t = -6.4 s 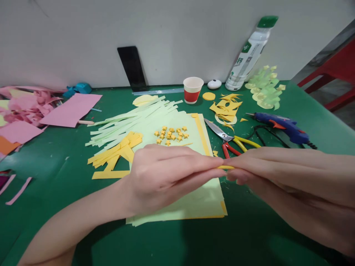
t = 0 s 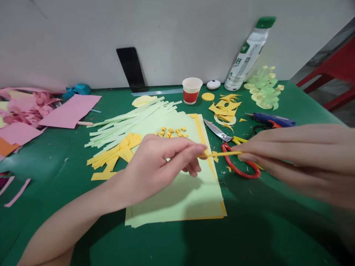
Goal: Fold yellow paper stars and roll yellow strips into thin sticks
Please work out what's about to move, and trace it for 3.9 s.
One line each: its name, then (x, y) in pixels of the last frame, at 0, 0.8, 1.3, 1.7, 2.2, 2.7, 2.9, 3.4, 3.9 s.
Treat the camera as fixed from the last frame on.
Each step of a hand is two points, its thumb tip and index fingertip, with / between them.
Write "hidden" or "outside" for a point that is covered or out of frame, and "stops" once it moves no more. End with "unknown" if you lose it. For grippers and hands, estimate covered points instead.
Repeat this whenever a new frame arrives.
rolled yellow paper stick: (223, 154) (223, 149) (195, 164) (182, 168) (199, 171) (204, 177) (205, 179) (207, 177) (211, 179)
blue hot glue gun: (275, 120) (275, 120) (275, 120) (275, 120) (275, 120) (275, 120) (275, 120) (275, 120) (288, 123)
left hand: (203, 147)/(207, 166) (202, 155)/(211, 157) (206, 146)/(212, 160) (203, 161)/(204, 168) (204, 175)/(203, 178) (207, 182)/(206, 183) (208, 182)/(207, 185) stops
right hand: (248, 154)/(239, 155) (234, 150)/(226, 152) (220, 155)/(217, 159) (202, 158)/(200, 163) (202, 171)/(201, 175) (206, 177)/(206, 180) (207, 179)/(208, 181) (229, 157)/(231, 161) (290, 130)/(288, 131)

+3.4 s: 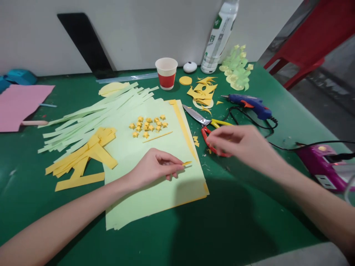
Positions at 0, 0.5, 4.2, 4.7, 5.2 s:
rolled yellow paper stick: (185, 164) (188, 166) (174, 157) (175, 156) (179, 155)
blue hot glue gun: (251, 105) (255, 99) hidden hidden hidden
left hand: (186, 169)/(185, 172) (188, 170)/(188, 172) (173, 163)/(174, 163) (174, 162)/(175, 163) (179, 160)/(179, 162)
right hand: (205, 139)/(208, 144) (258, 106)/(257, 109) unknown

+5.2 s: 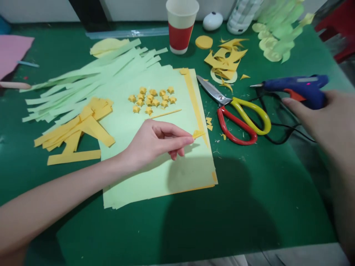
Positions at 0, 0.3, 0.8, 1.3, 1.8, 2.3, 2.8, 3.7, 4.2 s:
rolled yellow paper stick: (196, 135) (213, 139) hidden hidden hidden hidden hidden hidden hidden
left hand: (194, 143)/(195, 146) (205, 153)/(210, 158) unknown

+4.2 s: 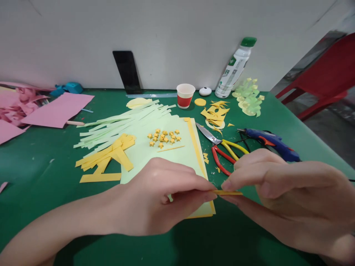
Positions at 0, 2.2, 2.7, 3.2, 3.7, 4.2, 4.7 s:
rolled yellow paper stick: (219, 192) (203, 174) (203, 174) (202, 174) (209, 178) (212, 176) (214, 151)
left hand: (208, 195)/(216, 200) (206, 175)/(205, 182) (205, 176)/(203, 183) (205, 175)/(201, 186) (204, 180)/(199, 185) (206, 178)/(203, 182) (191, 150)/(191, 158)

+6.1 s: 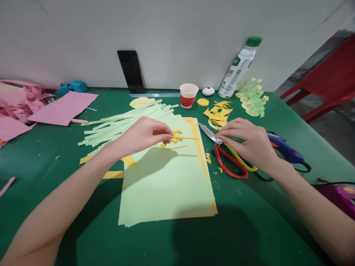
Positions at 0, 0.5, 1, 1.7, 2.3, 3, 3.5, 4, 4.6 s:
rolled yellow paper stick: (184, 138) (182, 144) (181, 149) hidden hidden hidden hidden hidden hidden
right hand: (217, 137)/(216, 142) (220, 133)/(220, 136) (218, 135)/(220, 137) (233, 130)/(230, 132) (245, 120)/(237, 126) (261, 132)/(284, 146) (276, 138)/(292, 159) (273, 146)/(289, 165) (255, 143)/(264, 153)

